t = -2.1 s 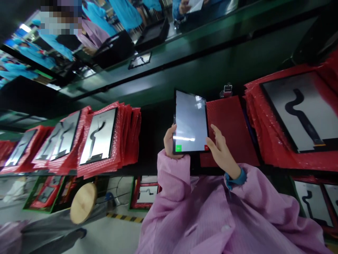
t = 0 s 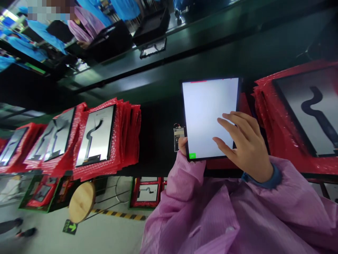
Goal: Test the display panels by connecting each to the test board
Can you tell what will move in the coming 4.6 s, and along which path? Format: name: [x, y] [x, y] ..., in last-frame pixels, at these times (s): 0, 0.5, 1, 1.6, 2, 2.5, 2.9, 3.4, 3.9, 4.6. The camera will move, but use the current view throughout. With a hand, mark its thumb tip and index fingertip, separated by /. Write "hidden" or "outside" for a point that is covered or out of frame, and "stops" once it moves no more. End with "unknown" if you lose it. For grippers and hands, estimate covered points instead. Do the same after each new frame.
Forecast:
tablet display panel: [210, 119] [212, 119] [212, 119] [211, 119] [211, 119] [210, 119] [206, 121] [211, 125] [218, 124] [218, 126]
left hand: [184, 132]/[201, 124] [191, 128]/[201, 121] [186, 132]/[201, 124] unknown
right hand: [213, 140]/[215, 119] [204, 131]/[197, 120] [216, 142]/[213, 128] [202, 137]/[201, 109] [215, 133]/[209, 125] [233, 107]/[233, 94] [244, 100]/[240, 88] [240, 105]/[233, 90] [229, 115]/[211, 108] [225, 118]/[212, 107]

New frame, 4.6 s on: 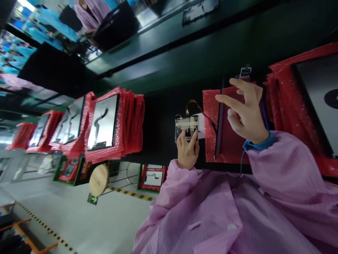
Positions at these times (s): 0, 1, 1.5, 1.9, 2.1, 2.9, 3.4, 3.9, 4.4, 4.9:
tablet display panel: [220, 119] [218, 118] [218, 118] [218, 118] [220, 120] [229, 121] [224, 121] stops
left hand: [195, 141]/[196, 132] [195, 142]/[197, 133] [195, 142]/[197, 132] [195, 142]/[197, 132] [195, 142]/[197, 133] [188, 135]/[192, 131] [201, 116]/[201, 120] [203, 120]/[204, 124] [203, 119]/[204, 124] [204, 130]/[203, 126]
right hand: [228, 109]/[214, 97] [226, 111]/[214, 97] [227, 110]/[213, 97] [228, 108]/[214, 97] [230, 109]/[217, 96] [246, 123]/[251, 103] [221, 118]/[218, 114] [207, 121]/[207, 124] [205, 120]/[209, 125] [214, 110]/[215, 102]

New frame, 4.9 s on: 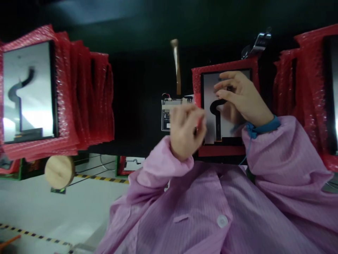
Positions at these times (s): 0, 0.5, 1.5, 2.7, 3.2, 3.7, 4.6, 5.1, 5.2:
tablet display panel: [226, 107] [226, 107] [228, 105] [229, 104] [229, 104] [228, 101] stops
black curved flex cable: [213, 107] [214, 107] [214, 107] [225, 110] [225, 98] [220, 107] [220, 108] [217, 107] [216, 107]
left hand: [205, 119]/[204, 113] [218, 138]/[217, 139] [218, 149]/[221, 141] [211, 141]/[210, 141] [216, 149]/[214, 144] [220, 154]/[220, 147] [218, 152]/[220, 147] stops
right hand: [217, 91]/[219, 79] [218, 97]/[227, 77] [213, 121]/[213, 119] [218, 121]/[220, 121] [217, 124]/[218, 118] [217, 129]/[219, 123] [218, 129]/[218, 123] stops

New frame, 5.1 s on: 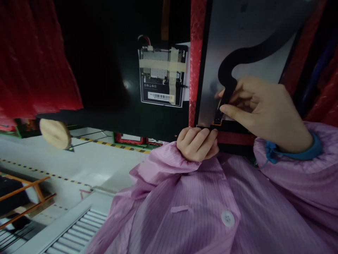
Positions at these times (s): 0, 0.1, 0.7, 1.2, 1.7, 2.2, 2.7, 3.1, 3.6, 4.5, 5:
tablet display panel: [247, 61] [247, 61] [246, 62] [248, 62] [247, 61] [248, 65] [245, 70] [242, 73] [241, 78] stops
black curved flex cable: [226, 69] [225, 69] [222, 71] [218, 70] [218, 71] [219, 71] [218, 72] [219, 70] [221, 69] [227, 69] [229, 67]
orange test board ribbon cable: [165, 18] [165, 18] [165, 18] [165, 18] [165, 18] [165, 18] [165, 18] [165, 18] [165, 18] outside [198, 30]
left hand: [213, 138]/[216, 131] [213, 138]/[217, 131] [214, 136]/[219, 125] [214, 133]/[217, 122] [213, 137]/[220, 126] [214, 137]/[218, 126] [217, 136]/[218, 122] [219, 134]/[221, 122] [182, 37]/[177, 37] outside [197, 24]/[197, 49]
right hand: [220, 109]/[221, 98] [219, 111]/[219, 98] [218, 110]/[216, 98] [237, 114]/[220, 100] [232, 120]/[210, 111] [232, 120]/[211, 111] [234, 118]/[215, 109] [235, 117]/[216, 108] [245, 54]/[255, 36] [212, 55]/[218, 76] [210, 65]/[219, 82]

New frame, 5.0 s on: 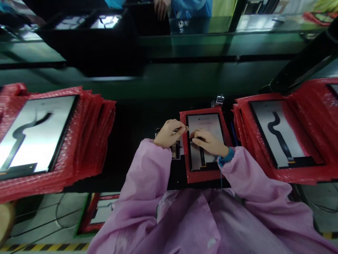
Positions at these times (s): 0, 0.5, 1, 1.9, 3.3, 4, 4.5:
left hand: [184, 128]/[185, 133] [186, 133]/[188, 137] [187, 133]/[188, 137] [187, 133]/[188, 137] [175, 157]/[175, 149] [194, 166]/[194, 156] [192, 166]/[194, 157]
right hand: [191, 139]/[197, 143] [192, 136]/[196, 141] [192, 135]/[195, 140] [191, 136]/[194, 140] [204, 124]/[199, 127] [221, 147]/[223, 141] [225, 162]/[229, 145]

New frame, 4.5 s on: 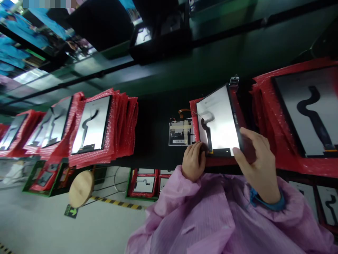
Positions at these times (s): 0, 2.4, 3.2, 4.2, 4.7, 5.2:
tablet display panel: [219, 125] [187, 125] [184, 117] hidden hidden [206, 118]
left hand: [202, 152]/[204, 144] [175, 125]/[181, 117] [164, 123]/[174, 118] unknown
right hand: [233, 147]/[238, 130] [195, 173]/[195, 136] [201, 143]/[203, 124] [200, 131]/[193, 122] [188, 134]/[190, 101] [211, 129]/[210, 114]

